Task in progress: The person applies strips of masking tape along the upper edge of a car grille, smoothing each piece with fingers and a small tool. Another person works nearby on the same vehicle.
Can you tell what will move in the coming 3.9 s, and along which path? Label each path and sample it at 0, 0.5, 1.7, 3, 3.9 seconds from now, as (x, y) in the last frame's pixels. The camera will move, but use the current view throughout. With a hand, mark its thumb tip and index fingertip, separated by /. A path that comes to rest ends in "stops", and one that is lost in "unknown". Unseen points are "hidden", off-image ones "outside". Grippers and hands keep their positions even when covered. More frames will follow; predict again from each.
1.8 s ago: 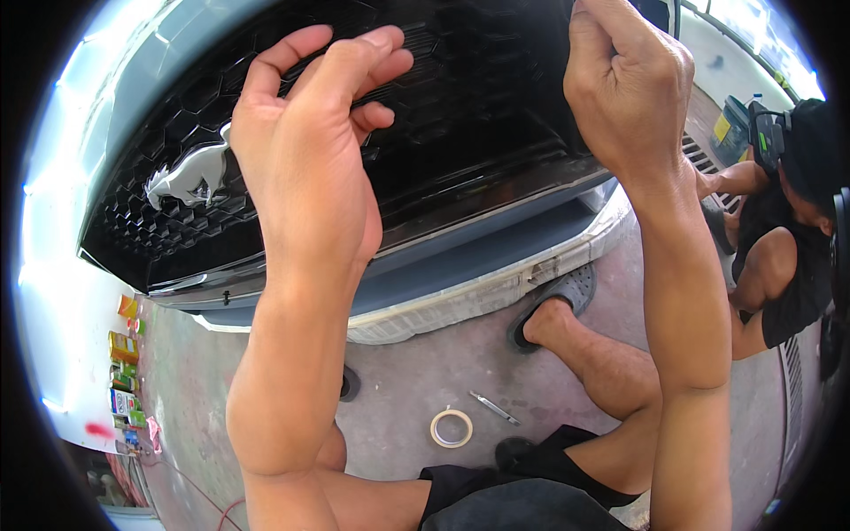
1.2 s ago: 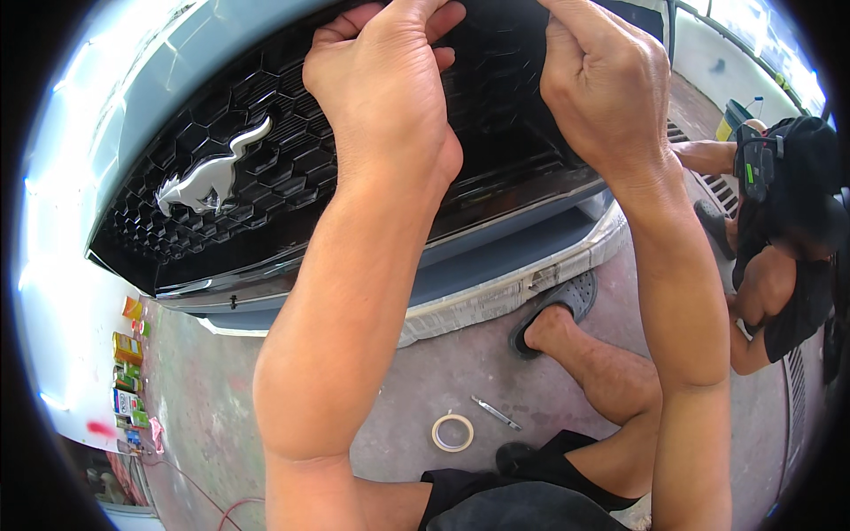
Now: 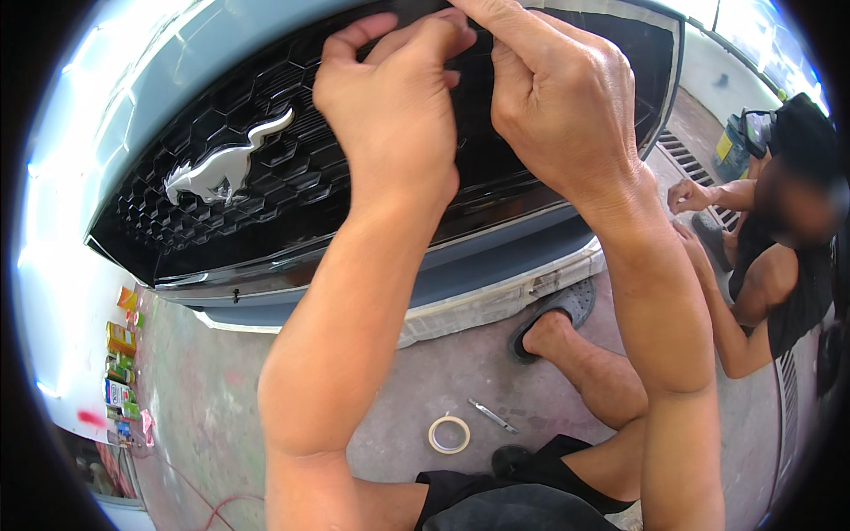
left hand: (453, 17)/(391, 19) (309, 235)/(272, 205) (331, 431)/(331, 417) stops
right hand: (509, 42)/(482, 8) (608, 35)/(581, 7) (567, 14)/outside (576, 36)/(545, 1) (605, 28)/outside

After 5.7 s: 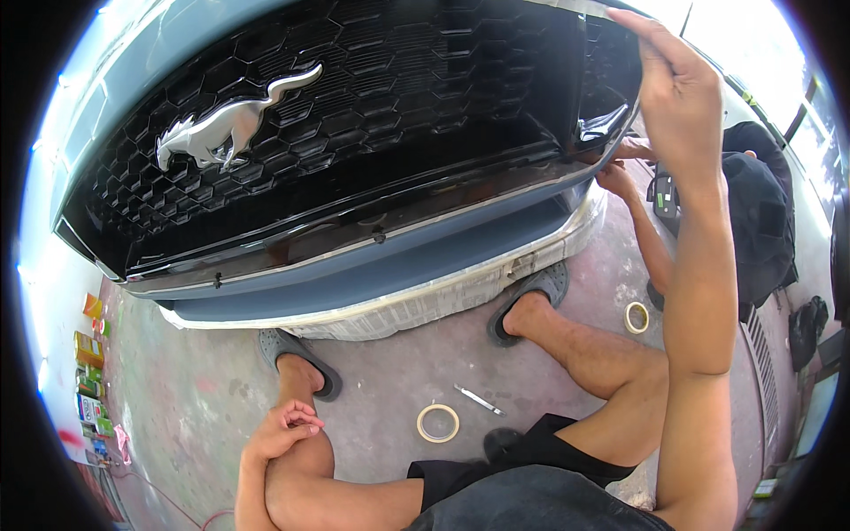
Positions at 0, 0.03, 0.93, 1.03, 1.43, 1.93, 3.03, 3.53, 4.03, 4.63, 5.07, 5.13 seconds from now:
roll of masking tape: (438, 423) (438, 423) (438, 423) (438, 423) (438, 423) (438, 423) (438, 423) (438, 423) (440, 408) (441, 355) (434, 363) (434, 366)
left hand: (316, 429)/(314, 415) (316, 429)/(314, 415) (317, 425)/(315, 411) (316, 424)/(315, 411) (314, 423)/(313, 410) (312, 421)/(309, 408) (292, 396)/(287, 381) (384, 382)/(381, 364) (431, 404)/(422, 400) (411, 354)/(411, 342) (421, 356)/(421, 352) (422, 356)/(421, 353)
right hand: (648, 37)/(622, 9) (647, 43)/(621, 16) (579, 48)/(564, 35) (547, 49)/(521, 36) (521, 13)/outside (495, 30)/(475, 22) (525, 325)/(544, 294) (522, 333)/(545, 300) (473, 366)/(471, 355) (459, 378)/(446, 357) stops

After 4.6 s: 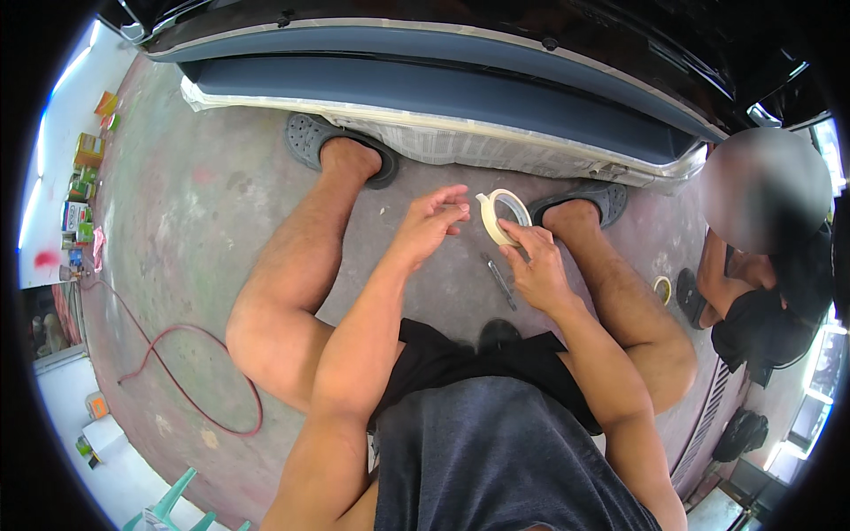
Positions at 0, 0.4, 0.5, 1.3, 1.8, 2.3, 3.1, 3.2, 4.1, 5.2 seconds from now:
roll of masking tape: (506, 218) (499, 223) (497, 227) (514, 240) (511, 254) (515, 271) (450, 299) (455, 303) (467, 295) (467, 295)
strip of masking tape: hidden hidden hidden (463, 211) (459, 213) (456, 206) (436, 132) (441, 133) (490, 119) (627, 54)
left hand: (466, 203)/(466, 191) (478, 209)/(478, 205) (479, 209)/(478, 206) (480, 216)/(457, 200) (479, 220)/(452, 198) (467, 213)/(443, 187) (427, 151)/(400, 120) (431, 149)/(401, 121) (454, 115)/(446, 102) (571, 38)/(536, 2)
right hand: (503, 252)/(501, 223) (506, 253)/(500, 226) (508, 252)/(502, 224) (492, 233)/(495, 203) (486, 238)/(485, 230) (485, 234)/(485, 242) (441, 291)/(444, 279) (438, 279)/(441, 270) (534, 133)/(528, 134) (683, 82)/(663, 84)

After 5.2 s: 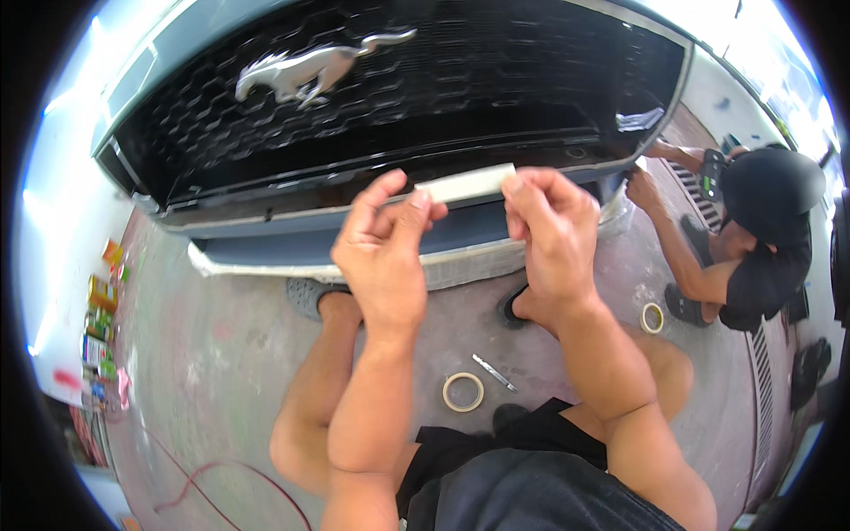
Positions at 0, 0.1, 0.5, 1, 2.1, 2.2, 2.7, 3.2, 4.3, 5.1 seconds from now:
strip of masking tape: (465, 185) (488, 132) (519, 26) outside outside outside outside outside stops
left hand: (425, 197)/(405, 177) (438, 147)/(413, 125) (481, 27)/(438, 19) outside outside outside outside outside outside outside
right hand: (506, 180)/(500, 186) (539, 127)/(526, 134) (592, 44)/(582, 52) (575, 12)/(574, 20) (568, 2)/(566, 9) (568, 1)/(566, 8) (572, 2)/(569, 9) (572, 6)/(566, 11) (576, 5)/(571, 11) (571, 9)/(569, 17)

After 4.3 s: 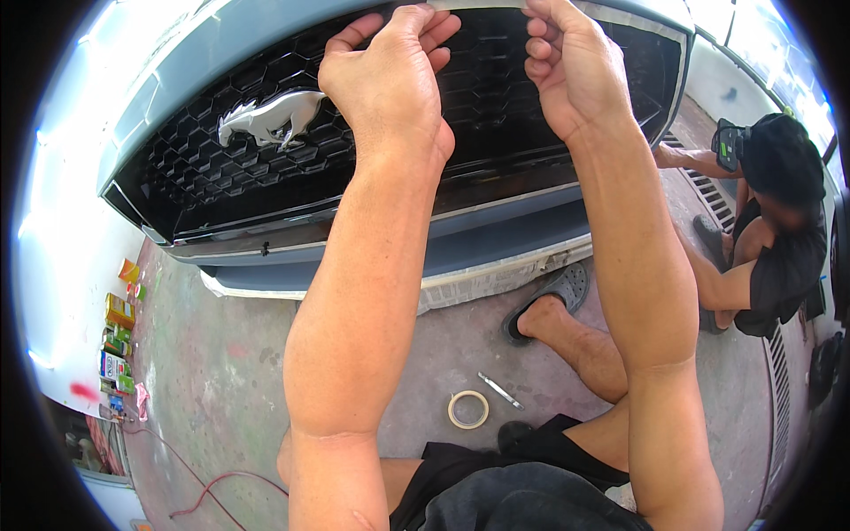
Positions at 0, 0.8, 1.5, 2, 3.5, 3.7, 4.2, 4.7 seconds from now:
strip of masking tape: (475, 4) (471, 8) (463, 50) (472, 56) hidden (473, 13) (479, 2) (477, 1)
left hand: (417, 8)/(403, 11) (413, 15)/(379, 19) (408, 50)/(344, 40) (415, 54)/(356, 49) (412, 18)/(411, 18) (415, 14)/(413, 13) (423, 12)/(420, 11) (422, 14)/(408, 15)
right hand: (543, 6)/(538, 13) (538, 12)/(537, 21) (529, 62)/(523, 53) (542, 58)/(534, 72) (539, 22)/(532, 31) (540, 19)/(535, 28) (539, 9)/(535, 19) (536, 6)/(533, 16)

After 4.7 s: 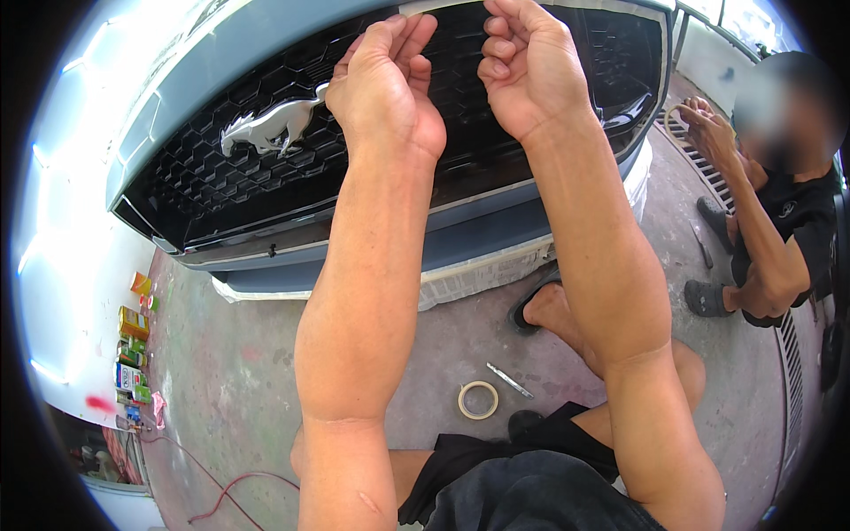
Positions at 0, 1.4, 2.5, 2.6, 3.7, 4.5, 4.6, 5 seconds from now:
left hand: (397, 21)/(386, 22) (397, 16)/(378, 27) (397, 20)/(369, 33) (397, 20)/(368, 33) (415, 15)/(359, 26) (415, 15)/(348, 30) (399, 25)/(333, 37) (210, 267)/(194, 278)
right hand: (506, 1)/(503, 10) outside/(493, 6) (517, 11)/(497, 17) (520, 13)/(500, 18) (491, 2)/(486, 7) (541, 37)/(537, 29) (569, 96)/(566, 87) (513, 349)/(518, 349)

